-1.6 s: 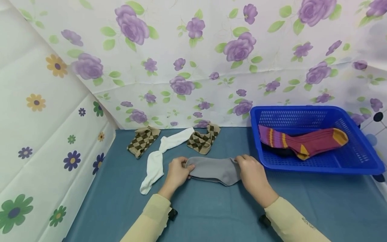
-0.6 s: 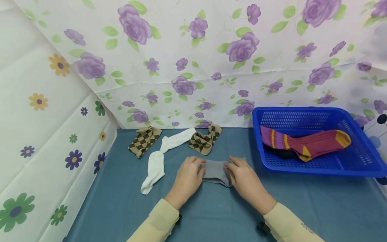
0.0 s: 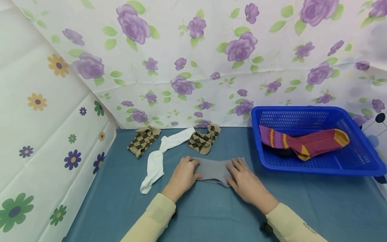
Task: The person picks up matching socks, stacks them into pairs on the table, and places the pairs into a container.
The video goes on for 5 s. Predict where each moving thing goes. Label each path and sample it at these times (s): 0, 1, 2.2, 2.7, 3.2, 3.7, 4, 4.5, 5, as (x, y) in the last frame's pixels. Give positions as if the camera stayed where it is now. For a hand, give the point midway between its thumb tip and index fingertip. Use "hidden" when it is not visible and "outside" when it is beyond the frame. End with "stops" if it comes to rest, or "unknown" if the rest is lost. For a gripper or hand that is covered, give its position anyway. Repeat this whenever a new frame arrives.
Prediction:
gray sock pair: (213, 170) (213, 170) (214, 170) (212, 171) (210, 170) (213, 163) (227, 153) (263, 136) (290, 129)
left hand: (199, 168) (198, 169) (191, 162) (191, 164) (187, 164) (186, 157) (197, 149) (229, 134) (254, 127)
right hand: (224, 170) (222, 169) (236, 166) (232, 168) (229, 161) (233, 157) (246, 143) (280, 126) (311, 121)

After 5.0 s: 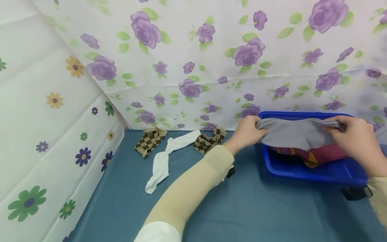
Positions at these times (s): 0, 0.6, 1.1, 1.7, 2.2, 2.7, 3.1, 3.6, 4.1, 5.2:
gray sock pair: (296, 133) (311, 141) (310, 145) (307, 144) (303, 144) (309, 144) stops
brown argyle sock: (209, 141) (209, 141) (209, 141) (209, 141) (209, 141) (209, 141) (209, 141) (209, 141) (209, 141) (228, 155)
left hand: (260, 131) (276, 136) (276, 139) (281, 143) (279, 145) (271, 131) (236, 146) (220, 169) (217, 154) (212, 164)
right hand: (319, 127) (332, 136) (329, 141) (320, 143) (314, 146) (287, 127) (256, 143) (230, 171) (228, 171) (231, 160)

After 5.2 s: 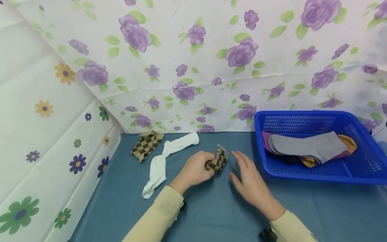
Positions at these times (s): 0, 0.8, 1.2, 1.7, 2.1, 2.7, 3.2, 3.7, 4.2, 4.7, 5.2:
brown argyle sock: (218, 161) (224, 168) (225, 162) (222, 158) (216, 160) (210, 167) (206, 172) stops
left hand: (208, 167) (215, 168) (206, 162) (196, 160) (187, 160) (177, 164) (174, 164) (178, 162) (181, 157) (188, 165) (188, 164)
right hand: (228, 162) (226, 167) (233, 159) (244, 148) (247, 149) (243, 154) (235, 164) (237, 161) (236, 160) (232, 165) (233, 164)

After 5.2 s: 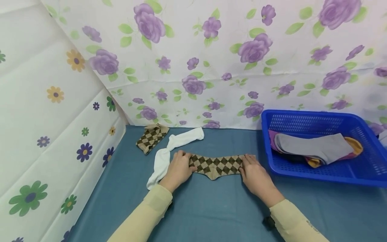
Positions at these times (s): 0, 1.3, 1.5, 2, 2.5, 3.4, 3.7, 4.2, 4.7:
brown argyle sock: (151, 137) (151, 137) (158, 132) (161, 132) (159, 135) (170, 133) (202, 139) (233, 156) (233, 153)
left hand: (193, 159) (170, 134) (163, 132) (159, 131) (157, 136) (166, 129) (194, 132) (220, 149) (227, 153)
right hand: (238, 161) (229, 163) (228, 163) (226, 164) (225, 167) (226, 163) (224, 158) (226, 155) (229, 151)

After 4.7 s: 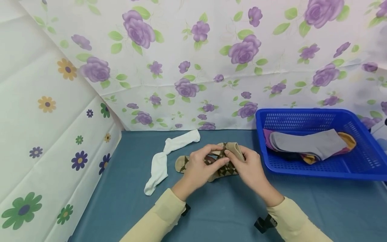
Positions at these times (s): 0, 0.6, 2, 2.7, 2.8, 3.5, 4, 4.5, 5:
brown argyle sock: (224, 154) (211, 150) (213, 161) (212, 165) stops
left hand: (221, 154) (184, 140) (177, 157) (177, 159) (178, 160) (180, 156) (183, 149) (194, 157) (197, 160)
right hand: (224, 152) (240, 141) (252, 150) (247, 156) (246, 157) (238, 161) (229, 156) (225, 156) (225, 158)

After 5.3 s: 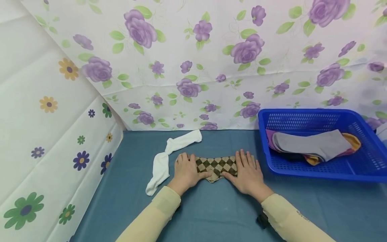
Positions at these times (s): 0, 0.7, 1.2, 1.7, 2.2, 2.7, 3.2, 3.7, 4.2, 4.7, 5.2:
brown argyle sock: (214, 167) (214, 167) (213, 166) (213, 169) (213, 171) (212, 175) (211, 165) (225, 148) (258, 134) (295, 129) (319, 136)
left hand: (200, 163) (189, 150) (181, 157) (181, 162) (182, 165) (177, 168) (175, 155) (188, 141) (214, 131) (248, 126) (273, 131)
right hand: (227, 160) (239, 155) (244, 155) (244, 159) (241, 165) (242, 168) (239, 157) (257, 139) (295, 124) (339, 116) (360, 124)

